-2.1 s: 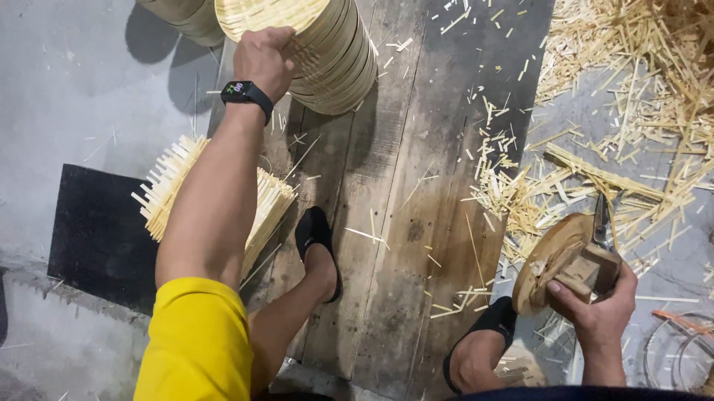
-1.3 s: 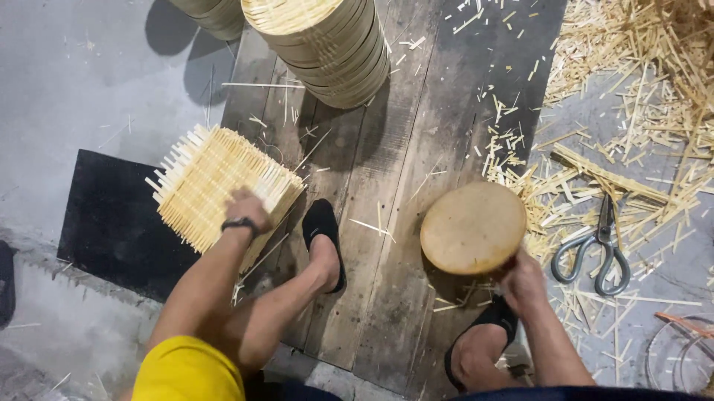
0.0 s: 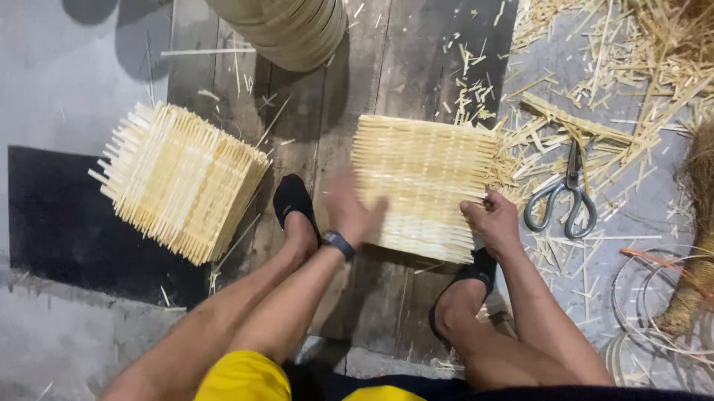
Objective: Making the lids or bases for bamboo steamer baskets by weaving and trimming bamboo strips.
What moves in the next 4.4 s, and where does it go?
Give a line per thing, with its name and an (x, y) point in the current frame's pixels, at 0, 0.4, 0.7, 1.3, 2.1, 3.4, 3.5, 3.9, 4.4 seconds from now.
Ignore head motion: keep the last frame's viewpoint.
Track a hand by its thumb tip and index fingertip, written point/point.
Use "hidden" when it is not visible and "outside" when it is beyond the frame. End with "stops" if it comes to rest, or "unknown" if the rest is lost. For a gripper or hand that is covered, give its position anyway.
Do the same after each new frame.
thin bamboo hoop: hidden hidden (679, 303) (635, 220) (476, 315) (421, 207) (419, 201) stops
left hand: (386, 204)/(368, 178) (365, 195)/(353, 192) (371, 200)/(357, 193) (486, 182)/(482, 162) (430, 168)/(423, 235) (363, 178)/(362, 175) (368, 193)/(365, 190) (367, 196)/(361, 191) (368, 199)/(364, 194)
right hand: (461, 204)/(466, 198) (472, 208)/(483, 205) (633, 278)/(656, 277) outside (433, 245)/(433, 237) (476, 193)/(481, 187) (471, 199)/(477, 193) stops

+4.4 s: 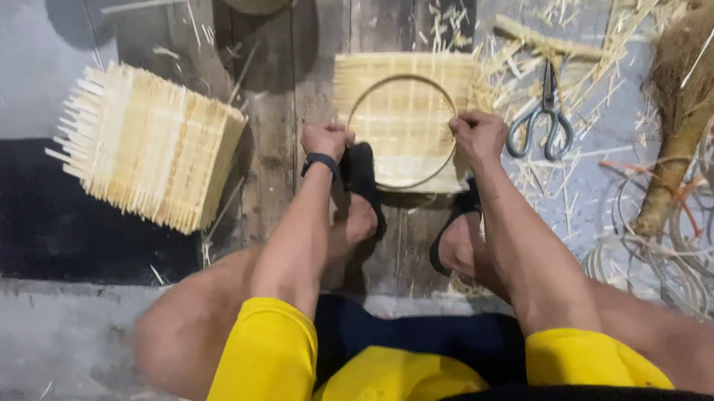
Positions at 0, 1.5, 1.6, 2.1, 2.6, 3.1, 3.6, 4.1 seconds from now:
round wooden mold with block handle: hidden hidden hidden hidden (408, 104) (406, 131) (421, 115) (425, 123)
woven bamboo mat: (404, 123) (419, 107) (417, 114) (400, 131) (423, 117) (407, 133) (423, 117) (427, 124)
thin bamboo hoop: (403, 131) (410, 112) (408, 123) (400, 131) hidden hidden hidden hidden
large metal scissors: (547, 109) (547, 109) (547, 109) (547, 109) (547, 109) (536, 114) (537, 146) (488, 131)
left hand: (350, 138)/(345, 133) (401, 71)/(399, 74) (397, 66)/(396, 67) (390, 80)/(383, 88) (402, 138)/(407, 127) (430, 148)/(387, 114) (425, 138)/(411, 94) (435, 139)/(411, 99)
right hand: (454, 121)/(459, 117) (378, 175)/(377, 139) (378, 184)/(374, 150) (414, 79)/(421, 95) (591, 128)/(592, 130) (513, 153)/(537, 146) (505, 170)/(517, 176) (498, 152)/(509, 147)

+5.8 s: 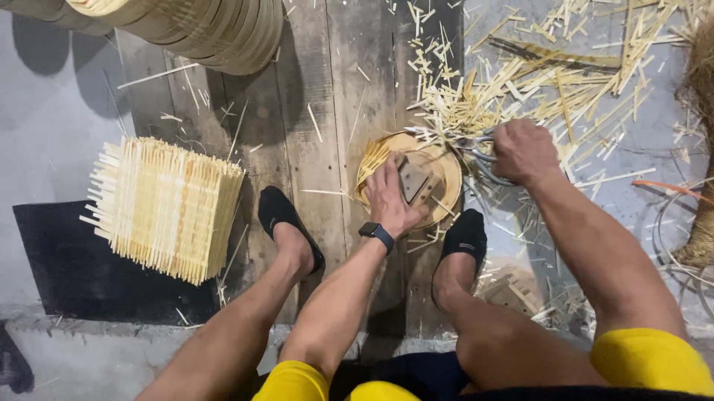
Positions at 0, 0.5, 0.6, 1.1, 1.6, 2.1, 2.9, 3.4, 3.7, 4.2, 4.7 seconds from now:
thin bamboo hoop: hidden hidden hidden hidden hidden hidden hidden hidden hidden (405, 180) (418, 187)
large metal scissors: (469, 145) (475, 147) (472, 150) (465, 151) (476, 147) (471, 151) (460, 149) (462, 149) (457, 152) (572, 111) (573, 130)
left hand: (426, 204)/(388, 149) (415, 215)/(403, 150) (415, 212)/(403, 150) (422, 207)/(411, 150) (396, 205)/(427, 169) (429, 206)/(411, 159) (412, 222)/(429, 185) (404, 218)/(408, 160) (396, 221)/(416, 169) (369, 150)/(357, 132) (416, 136)/(414, 137)
right hand: (500, 156)/(507, 142) (502, 157)/(515, 147) (486, 162)/(512, 140) (475, 158)/(498, 139) (482, 157)/(499, 137) (484, 170)/(498, 138) (479, 165)/(499, 154) (491, 163)/(502, 148) (471, 167)/(497, 152) (534, 129)/(585, 129) (458, 166)/(463, 163)

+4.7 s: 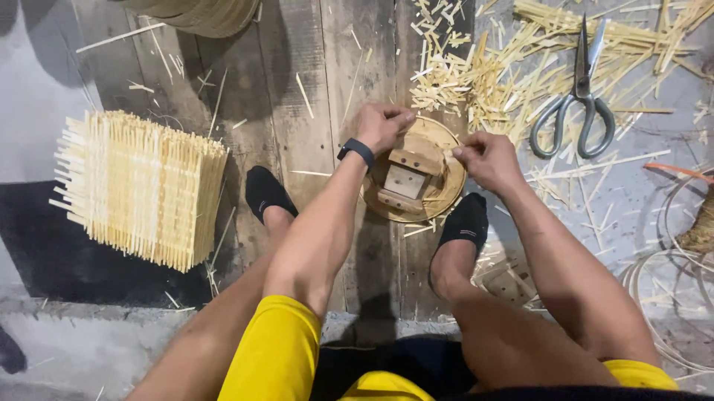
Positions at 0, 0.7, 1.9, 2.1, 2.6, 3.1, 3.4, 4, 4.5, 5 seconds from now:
round wooden mold with block handle: (414, 170) (420, 173) (418, 160) (413, 182) (414, 191) (404, 200) (398, 207) (528, 164) (522, 155) (541, 185)
woven bamboo mat: (414, 170) (420, 173) (416, 159) (413, 181) (415, 190) (405, 199) (399, 195) (369, 137) outside outside
thin bamboo hoop: (414, 170) (420, 173) (416, 159) (413, 181) (415, 190) (405, 199) (399, 195) (369, 137) outside hidden
left hand: (412, 116)/(410, 116) (370, 167)/(363, 169) (381, 189)/(382, 178) (364, 174)/(376, 172) (352, 174)/(368, 175) (343, 169)/(360, 165) (351, 167)/(363, 173) (339, 189)/(348, 163) (285, 92)/(302, 79) outside
right hand: (456, 149)/(461, 145) (468, 172)/(472, 170) (400, 220)/(440, 129) (391, 221)/(404, 165) (390, 224)/(389, 172) (395, 238)/(383, 189) (393, 246)/(387, 198) (566, 154)/(563, 98) (544, 172)/(531, 134) (519, 145)/(498, 117)

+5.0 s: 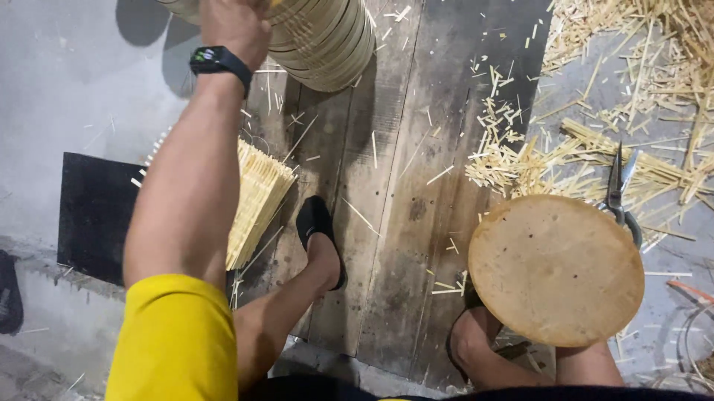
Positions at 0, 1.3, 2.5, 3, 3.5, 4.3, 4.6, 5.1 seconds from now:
round wooden mold with block handle: (556, 270) (462, 215) hidden hidden hidden hidden hidden hidden
woven bamboo mat: (268, 3) (243, 1) stops
woven bamboo mat: (232, 198) (232, 198) (435, 217) (446, 209) (443, 207) (440, 219) stops
thin bamboo hoop: hidden hidden hidden hidden outside (597, 195) (558, 368) (500, 340)
left hand: (254, 15)/(264, 5) (405, 193)/(416, 189) (426, 264)/(436, 257) (391, 208)/(386, 203) (390, 202)/(375, 191) (552, 248)/(579, 238) (493, 244)/(528, 242) (430, 188)/(433, 248)
right hand: (540, 231)/(523, 206) (524, 200)/(495, 188) (519, 216)/(515, 229) (493, 222)/(502, 221) outside (576, 292)/(586, 278) (514, 284)/(515, 259) (458, 251)/(451, 244)

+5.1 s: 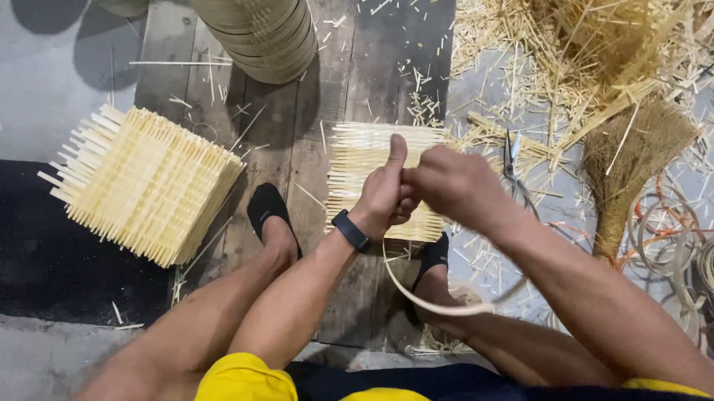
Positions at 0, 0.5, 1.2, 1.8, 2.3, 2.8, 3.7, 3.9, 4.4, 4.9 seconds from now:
woven bamboo mat: (386, 180) (386, 180) (386, 180) (386, 180) (386, 180) (379, 171) (369, 169) (371, 176) (374, 182) (368, 175)
thin bamboo hoop: (460, 243) (412, 175) (379, 181) (379, 181) (381, 183) (381, 188) (373, 184) (374, 188) (370, 194) (363, 186)
left hand: (390, 131)/(395, 185) (355, 127)/(362, 148) (333, 180)/(327, 174) (332, 180)/(325, 176) (333, 178)/(325, 174) (355, 152)/(350, 142) (369, 145)/(370, 145) (372, 138)/(370, 137) (367, 140)/(358, 147) (350, 136)/(347, 148)
right hand: (420, 179)/(415, 172) (486, 130)/(471, 156) (426, 178)/(429, 167) (423, 177)/(429, 172) (425, 179)/(429, 175) (390, 196)/(407, 171) (380, 163)/(381, 150) (387, 145)/(386, 142) (396, 145)/(395, 156) (395, 142)/(393, 155)

